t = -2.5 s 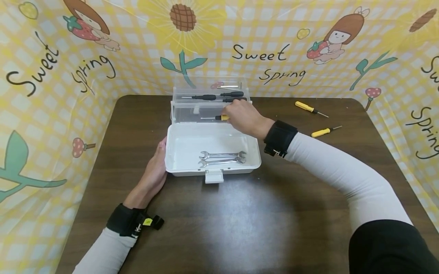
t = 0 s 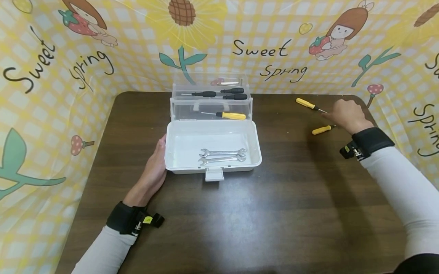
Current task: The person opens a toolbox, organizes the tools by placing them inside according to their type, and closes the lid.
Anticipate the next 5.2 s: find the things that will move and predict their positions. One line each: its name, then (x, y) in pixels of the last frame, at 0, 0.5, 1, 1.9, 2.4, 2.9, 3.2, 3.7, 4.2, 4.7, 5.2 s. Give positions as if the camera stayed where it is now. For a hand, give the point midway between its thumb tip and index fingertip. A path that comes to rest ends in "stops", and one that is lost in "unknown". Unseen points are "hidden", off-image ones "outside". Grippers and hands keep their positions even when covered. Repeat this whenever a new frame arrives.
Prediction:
yellow-handled screwdriver: (325, 129) (325, 129) (323, 130) (325, 133) (329, 134) (330, 132) (328, 124) (318, 115) (295, 111) (272, 102) (253, 104)
right hand: (319, 118) (320, 127) (316, 128) (315, 130) (320, 133) (322, 132) (321, 128) (310, 117) (287, 114) (266, 106) (246, 106)

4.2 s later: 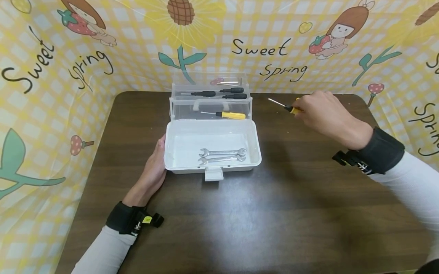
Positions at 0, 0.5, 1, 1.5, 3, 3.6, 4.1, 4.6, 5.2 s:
yellow-handled screwdriver: (294, 111) (271, 102) (252, 104) (236, 113) (226, 120) stops
right hand: (287, 114) (266, 106) (245, 106) (233, 115) (220, 121) (222, 121) (234, 108) (262, 93) (291, 96)

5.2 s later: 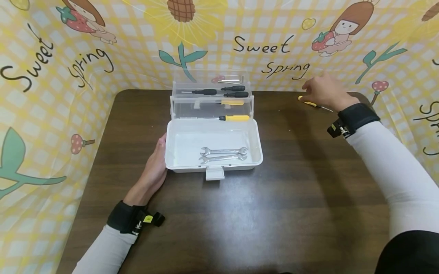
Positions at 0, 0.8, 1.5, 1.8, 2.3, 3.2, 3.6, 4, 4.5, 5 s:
yellow-handled screwdriver: (313, 104) (307, 100) (306, 101) (304, 104) (302, 112) (302, 134) stops
right hand: (293, 94) (296, 101) (295, 102) (293, 105) (291, 112) (288, 139) (295, 130) (303, 138) (299, 134) (295, 136)

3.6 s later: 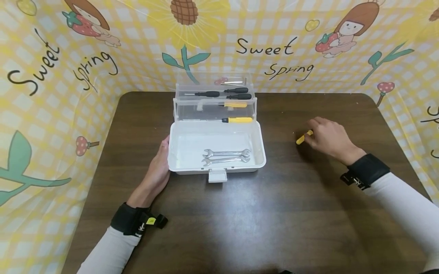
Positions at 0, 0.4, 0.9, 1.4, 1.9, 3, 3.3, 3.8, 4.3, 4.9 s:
yellow-handled screwdriver: (307, 135) (308, 135) (307, 135) (307, 135) (308, 135) (311, 135) (308, 127) (295, 118) (271, 114) (240, 118)
right hand: (298, 132) (307, 140) (303, 136) (299, 138) (300, 139) (303, 137) (297, 129) (286, 121) (263, 116) (235, 121)

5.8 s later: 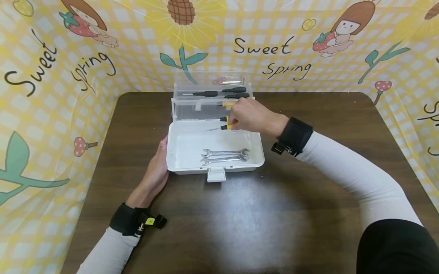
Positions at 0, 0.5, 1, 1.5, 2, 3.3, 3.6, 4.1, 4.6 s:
right hand: (223, 127) (223, 127) (227, 117) (259, 85) (254, 89) (241, 85) (241, 84) (244, 84) (245, 82)

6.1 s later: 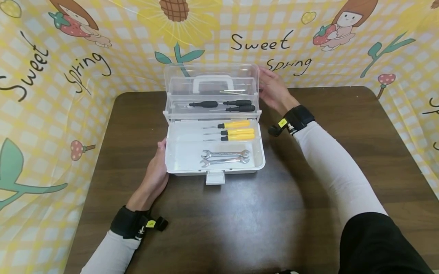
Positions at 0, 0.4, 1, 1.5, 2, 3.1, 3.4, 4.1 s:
clear plastic toolbox lid: (212, 80) (212, 80) (212, 81) (212, 82) (212, 83) (212, 88) (212, 92) (211, 103)
right hand: (246, 68) (250, 65) (252, 64) (250, 65) (249, 68) (249, 79) (250, 85) (250, 96)

